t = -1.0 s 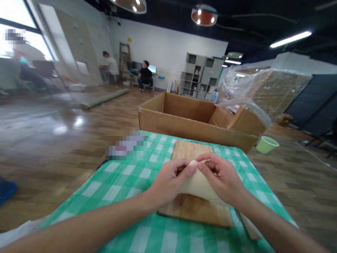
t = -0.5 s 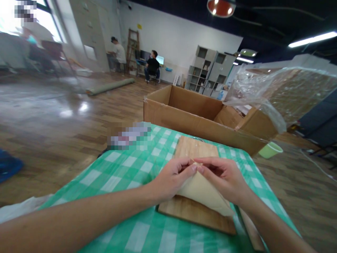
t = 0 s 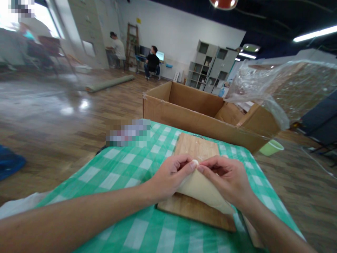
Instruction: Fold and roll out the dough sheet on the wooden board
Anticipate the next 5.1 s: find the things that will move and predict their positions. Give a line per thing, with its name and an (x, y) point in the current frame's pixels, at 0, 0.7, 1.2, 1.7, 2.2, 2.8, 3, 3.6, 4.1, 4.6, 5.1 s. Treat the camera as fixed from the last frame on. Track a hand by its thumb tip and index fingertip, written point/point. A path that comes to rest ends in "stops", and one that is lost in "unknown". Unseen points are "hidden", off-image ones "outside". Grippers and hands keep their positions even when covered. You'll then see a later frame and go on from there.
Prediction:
left hand: (198, 164)/(196, 174) (199, 165)/(197, 175) (197, 166)/(199, 171) (200, 166)/(199, 172) (197, 169)/(198, 172) (198, 168)/(200, 168) (199, 166)/(200, 166) (199, 169)/(196, 169) (201, 173)/(198, 159) (200, 173)/(194, 160) (199, 173)/(197, 162)
right hand: (199, 169)/(198, 168) (200, 169)/(197, 170) (198, 169)/(194, 166) (198, 172)/(196, 173) (195, 170)/(195, 175) (201, 164)/(201, 182) (197, 168)/(194, 179) (199, 170)/(194, 169) (201, 164)/(198, 160) (199, 169)/(198, 173) (197, 171)/(196, 177)

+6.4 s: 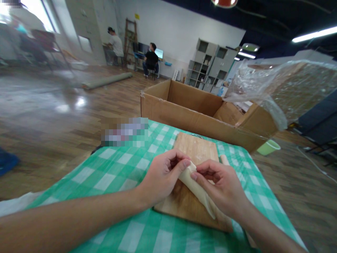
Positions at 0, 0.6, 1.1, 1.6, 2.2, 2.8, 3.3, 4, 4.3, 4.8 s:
pale dough sheet: (195, 186) (195, 182) (194, 181) (193, 182) (194, 183) (195, 181) (195, 183) (194, 178) (199, 173) (186, 170)
left hand: (191, 162)/(189, 166) (193, 169)/(194, 170) (197, 175)/(193, 181) (196, 176)/(191, 184) (196, 174)/(191, 180) (194, 168)/(193, 170) (194, 168)/(191, 172) (195, 163)/(190, 165) (185, 177)/(197, 164) (189, 152)/(188, 150)
right hand: (192, 176)/(192, 174) (194, 175)/(193, 184) (197, 173)/(196, 178) (194, 177)/(198, 185) (196, 174)/(199, 184) (200, 168)/(201, 181) (198, 169)/(201, 182) (201, 177)/(204, 181) (215, 167)/(204, 166) (201, 166)/(196, 153)

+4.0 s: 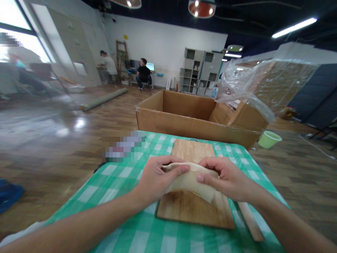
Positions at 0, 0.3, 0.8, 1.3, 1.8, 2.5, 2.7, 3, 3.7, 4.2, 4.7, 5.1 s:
pale dough sheet: (190, 181) (193, 176) (182, 175) (193, 197) (193, 194) (194, 203) (196, 205) (197, 206) (200, 197) (194, 188) (193, 177) (194, 180)
left hand: (189, 167)/(185, 169) (177, 181)/(189, 167) (183, 158)/(183, 155) (194, 175)/(192, 178) (192, 171)/(191, 173) (190, 170)/(191, 182) (191, 173)/(195, 182) (195, 175)/(198, 183) (192, 173)/(192, 179) (188, 164)/(186, 169) (186, 162)/(186, 160) (187, 163)/(187, 163)
right hand: (196, 179)/(200, 183) (210, 168)/(198, 169) (194, 168)/(190, 157) (195, 165)/(196, 177) (193, 168)/(196, 181) (190, 171)/(194, 182) (191, 169)/(197, 183) (190, 168)/(195, 180) (196, 159)/(200, 173) (211, 147)/(198, 159) (204, 152)/(199, 161) (201, 155)/(198, 164)

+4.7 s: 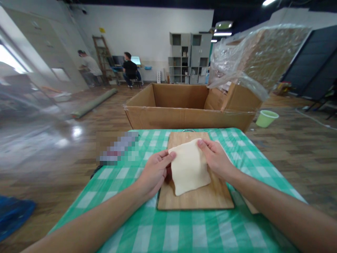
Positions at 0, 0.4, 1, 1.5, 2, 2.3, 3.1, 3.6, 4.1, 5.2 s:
pale dough sheet: (189, 167) (190, 169) (189, 181) (188, 176) (187, 179) (181, 175) (180, 177) (188, 185) (192, 191) (191, 172)
left hand: (179, 154)/(180, 152) (180, 155)/(181, 154) (184, 158)/(184, 159) (178, 154)/(181, 161) (179, 157)/(182, 167) (174, 153)/(176, 161) (176, 154)/(179, 165) (184, 163)/(186, 175) (186, 164)/(190, 174) (180, 155)/(185, 164)
right hand: (197, 141)/(193, 150) (194, 144)/(193, 153) (184, 160)/(188, 164) (184, 155)/(189, 164) (186, 155)/(191, 166) (187, 155)/(188, 159) (185, 164)/(186, 169) (184, 156)/(189, 167) (183, 160)/(188, 167) (193, 146)/(197, 156)

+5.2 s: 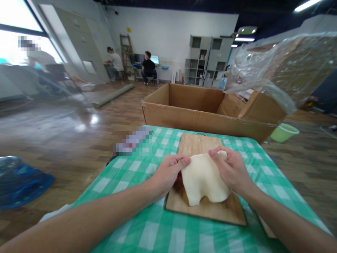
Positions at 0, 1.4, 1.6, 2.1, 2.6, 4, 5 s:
pale dough sheet: (204, 178) (197, 163) (197, 167) (196, 168) (200, 165) stops
wooden rolling pin: (263, 222) (263, 222) (263, 222) (263, 222) (263, 222) (199, 158) (205, 151)
left hand: (194, 158)/(197, 168) (193, 176)/(198, 162) (194, 175)/(199, 165) (191, 176)/(197, 158) (203, 166)/(202, 152) (183, 148)/(186, 138) (196, 142)/(192, 142)
right hand: (209, 151)/(211, 162) (202, 164)/(202, 151) (199, 176)/(196, 153) (197, 183)/(195, 154) (204, 166)/(202, 150) (199, 161)/(201, 159) (213, 142)/(210, 144)

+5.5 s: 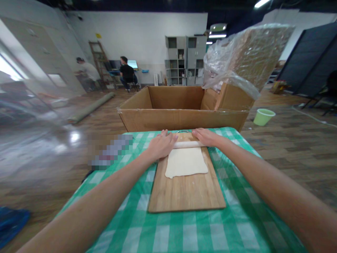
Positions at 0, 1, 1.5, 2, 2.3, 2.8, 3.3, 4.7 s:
wooden rolling pin: (184, 145) (185, 160) (186, 149) (185, 145) (185, 146) (185, 158) (185, 155) (184, 148)
left hand: (176, 138)/(175, 137) (181, 174)/(176, 155) (178, 144)/(176, 143) (179, 139)/(179, 137) (179, 140)/(177, 139) (182, 170)/(176, 151) (179, 154)/(176, 145) (178, 143)/(178, 137)
right hand: (194, 136)/(192, 135) (199, 167)/(197, 148) (194, 139)/(193, 141) (192, 136)/(190, 133) (192, 138)/(193, 133) (195, 166)/(197, 147) (191, 162)/(195, 145) (190, 141)/(191, 140)

